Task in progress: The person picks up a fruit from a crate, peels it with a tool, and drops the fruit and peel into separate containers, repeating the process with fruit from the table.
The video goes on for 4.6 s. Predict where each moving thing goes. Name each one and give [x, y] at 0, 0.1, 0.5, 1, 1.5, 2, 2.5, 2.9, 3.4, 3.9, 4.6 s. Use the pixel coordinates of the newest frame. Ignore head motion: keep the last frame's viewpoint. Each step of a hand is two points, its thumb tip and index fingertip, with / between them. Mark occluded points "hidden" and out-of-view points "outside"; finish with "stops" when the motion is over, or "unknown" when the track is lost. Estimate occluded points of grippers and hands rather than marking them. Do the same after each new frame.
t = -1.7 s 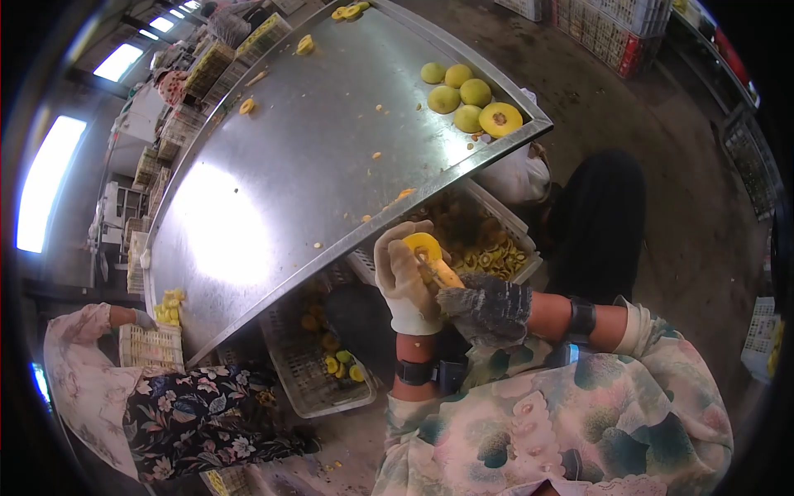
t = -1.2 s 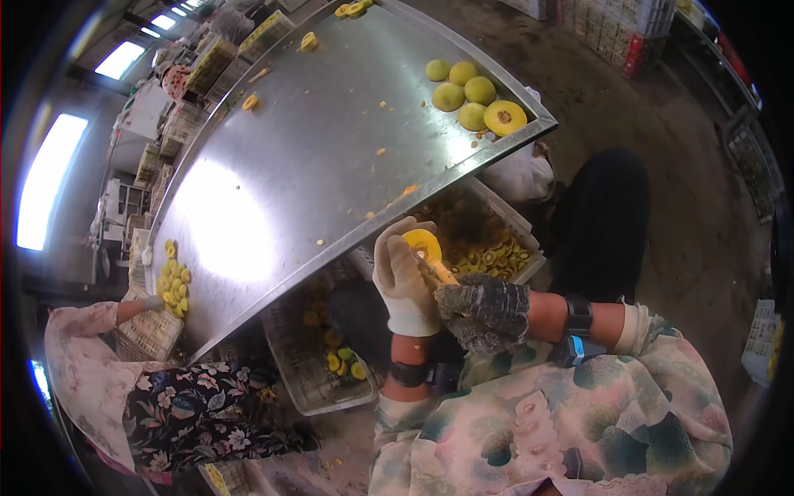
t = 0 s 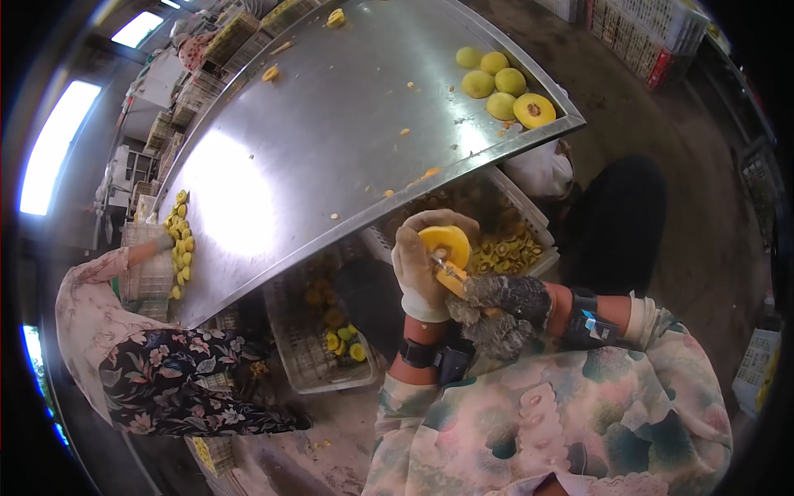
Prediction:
orange-handled pitting knife: [452, 274] [448, 275] [479, 252] [497, 231] [482, 232] [496, 203] [476, 206] [469, 222] [480, 232] [476, 263] [490, 232]
yellow peach half: [444, 246] [446, 250] [328, 268] hidden hidden hidden hidden hidden hidden hidden hidden
yellow peach half: [478, 84] [478, 84] [478, 84] [478, 84] [450, 118] [417, 161] [443, 194] [462, 198] [473, 204] [357, 244] hidden
left hand: [398, 233]/[447, 219] [390, 230]/[445, 219] [312, 255]/[312, 246] [451, 104]/[446, 67] [454, 122]/[449, 110] [373, 153]/[410, 146] [397, 181]/[430, 167] [425, 182]/[444, 175] [446, 183]/[470, 181] [348, 234]/[340, 230] [508, 126]/[511, 101]
right hand: [472, 289]/[466, 312] [468, 286]/[466, 310] [474, 269]/[477, 276] [495, 249]/[482, 244] [479, 243]/[481, 240] [496, 230]/[489, 230] [473, 232]/[468, 234] [467, 259]/[462, 252] [500, 246]/[485, 261] [480, 283]/[477, 287] [484, 248]/[486, 256]

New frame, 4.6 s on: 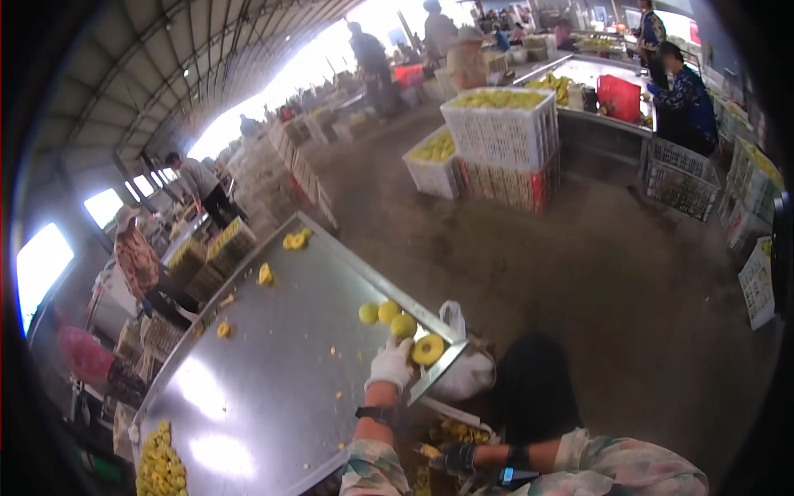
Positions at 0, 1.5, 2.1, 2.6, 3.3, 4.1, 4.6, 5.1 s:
orange-handled pitting knife: [429, 450] [393, 461] [398, 462] [397, 472] [431, 477] [446, 466] [440, 463] [437, 449]
yellow peach half: [402, 348] [376, 455] [376, 460] [378, 462] outside hidden hidden hidden
left hand: [412, 367]/[408, 343] [350, 450]/[370, 442] [347, 457]/[362, 444] [363, 460]/[371, 449] [281, 489]/[283, 484] outside [431, 358]/[412, 348] [433, 359]/[409, 344]
right hand: [428, 465]/[434, 468] [398, 482]/[396, 481] [401, 479]/[394, 479] [419, 486]/[399, 489] [447, 489]/[446, 479] [458, 478]/[463, 467] [442, 471]/[441, 462] [443, 460]/[442, 448]

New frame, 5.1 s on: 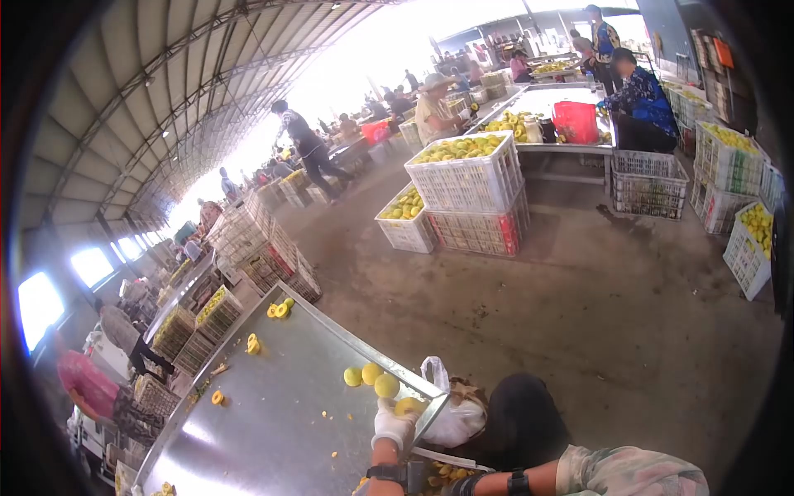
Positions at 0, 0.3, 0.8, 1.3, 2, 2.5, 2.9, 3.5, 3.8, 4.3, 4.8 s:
orange-handled pitting knife: [436, 492] [434, 486] [430, 475] [420, 481] outside outside outside outside outside outside [434, 481]
large yellow peach half: [408, 408] [382, 417] [350, 470] [366, 478] [385, 489] [397, 495] outside outside outside hidden hidden
left hand: [418, 411]/[394, 399] [386, 413]/[372, 408] [327, 471]/[350, 466] [367, 477]/[355, 470] outside/[365, 481] [373, 489]/[386, 483] outside outside outside outside/[261, 492] [366, 386]/[362, 363]
right hand: outside/[442, 491] outside/[442, 489] [434, 491]/[432, 481] outside/[417, 495] outside outside outside outside outside outside [435, 494]/[439, 488]

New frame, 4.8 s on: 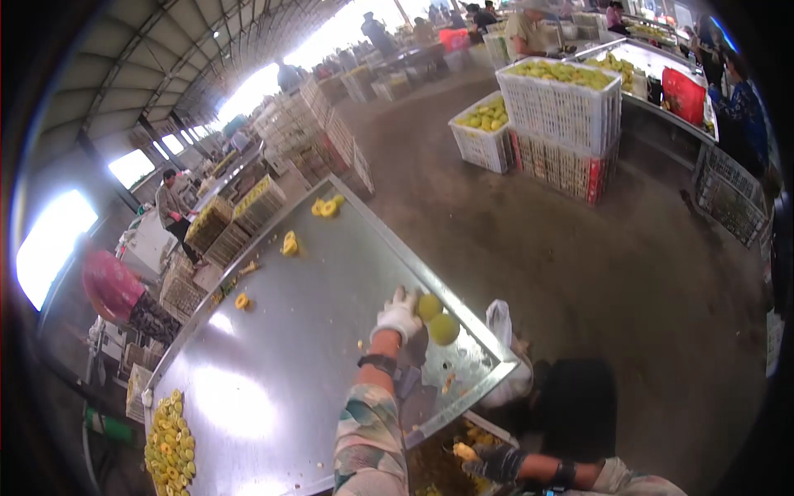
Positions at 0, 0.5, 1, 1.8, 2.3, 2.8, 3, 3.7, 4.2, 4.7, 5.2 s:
orange-handled pitting knife: [464, 451] [464, 445] [438, 454] [426, 479] [422, 483] [417, 493] outside [450, 484] [460, 465] [471, 443] [427, 473]
small greenish peach half: [407, 301] [391, 354] [388, 433] [403, 469] [399, 474] [403, 479] [410, 491] hidden hidden hidden hidden
yellow peach half: [443, 329] [443, 329] [443, 329] [443, 329] [443, 329] [443, 329] [443, 329] [443, 329] [462, 345] [402, 383] [379, 476]
left hand: [415, 319]/[416, 290] [392, 353]/[394, 340] [359, 428]/[388, 411] [386, 471]/[391, 452] [383, 481]/[383, 458] [391, 475]/[400, 467] [396, 480]/[418, 474] [300, 489]/[275, 479] [462, 349]/[458, 318] [376, 369]/[398, 368] [347, 456]/[376, 439]
right hand: [461, 468]/[465, 458] [464, 464]/[461, 451] [435, 474]/[437, 472] outside outside outside outside outside/[454, 490] [453, 463]/[453, 459] [466, 453]/[463, 451] [428, 491]/[426, 489]

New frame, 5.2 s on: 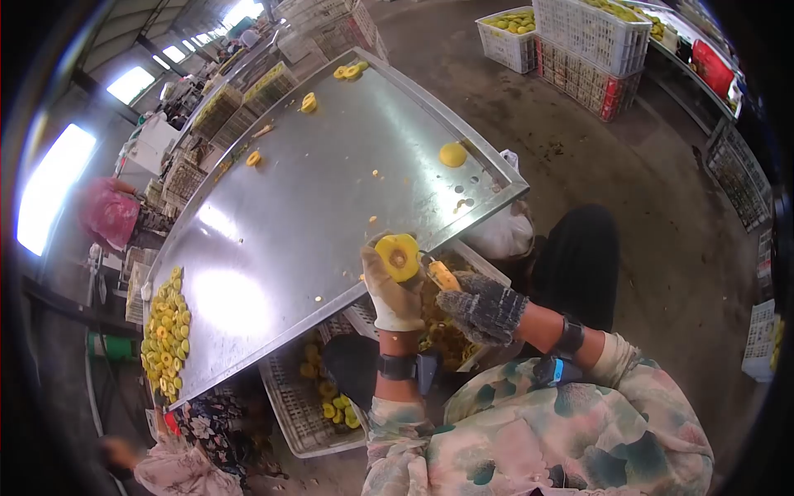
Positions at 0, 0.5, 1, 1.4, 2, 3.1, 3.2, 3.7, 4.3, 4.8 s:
orange-handled pitting knife: [442, 275] [433, 283] [446, 306] [450, 307] [452, 301] [438, 319] [432, 316] [422, 333] [453, 325] [463, 308]
yellow peach half: [397, 257] [405, 278] [424, 288] [436, 288] [433, 284] [427, 294] [421, 291] [410, 313] [290, 340] hidden
left hand: [361, 250]/[391, 237] [373, 275]/[396, 256] [391, 274]/[414, 270] [421, 271]/[423, 271] [423, 274]/[432, 270] [405, 286]/[423, 271] [395, 285]/[414, 270] [396, 307]/[414, 292] [288, 334]/[285, 331] [353, 215]/[331, 194]
right hand: [442, 297]/[438, 300] [433, 307]/[427, 306] [443, 331]/[430, 327] [455, 329]/[438, 334] [459, 312]/[437, 317] [448, 337]/[432, 337] [438, 339]/[430, 336] [445, 352]/[441, 348] [455, 343]/[462, 332] [466, 328]/[468, 322]

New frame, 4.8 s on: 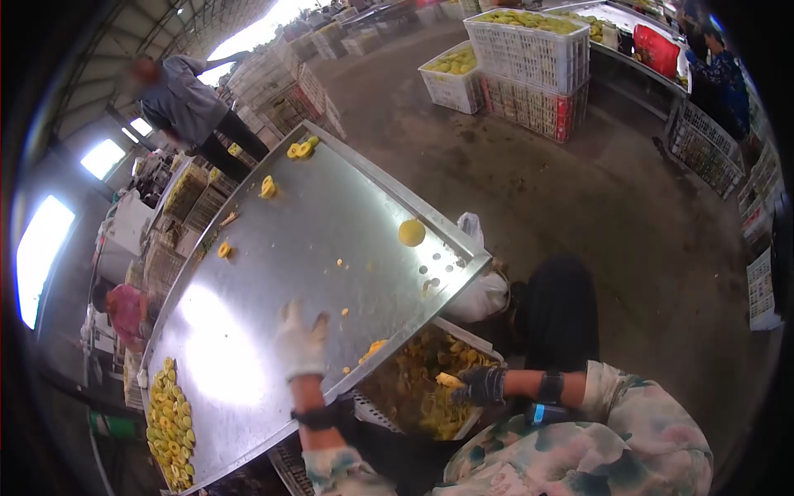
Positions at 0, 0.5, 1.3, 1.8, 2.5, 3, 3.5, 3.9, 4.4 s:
orange-handled pitting knife: [448, 381] [449, 372] [410, 352] [406, 382] [444, 373] [445, 356] [361, 196] [367, 247] [384, 268]
yellow peach half: [412, 232] [415, 238] [379, 348] [387, 373] [322, 422] [351, 477] hidden hidden hidden
left hand: [322, 318]/[298, 300] [420, 248]/[414, 226] [353, 340]/[370, 326] [359, 366]/[385, 345] [295, 423]/[308, 401] [367, 480]/[363, 479] [131, 474]/[129, 470] [260, 336]/[263, 331] [307, 316]/[305, 313]
right hand: [453, 400]/[455, 392] [447, 390]/[450, 384] [412, 378]/[415, 374] [439, 396]/[419, 402] [449, 392]/[454, 382] [451, 375]/[455, 367] [373, 241]/[379, 239] [370, 269]/[378, 268] [392, 280]/[384, 279]

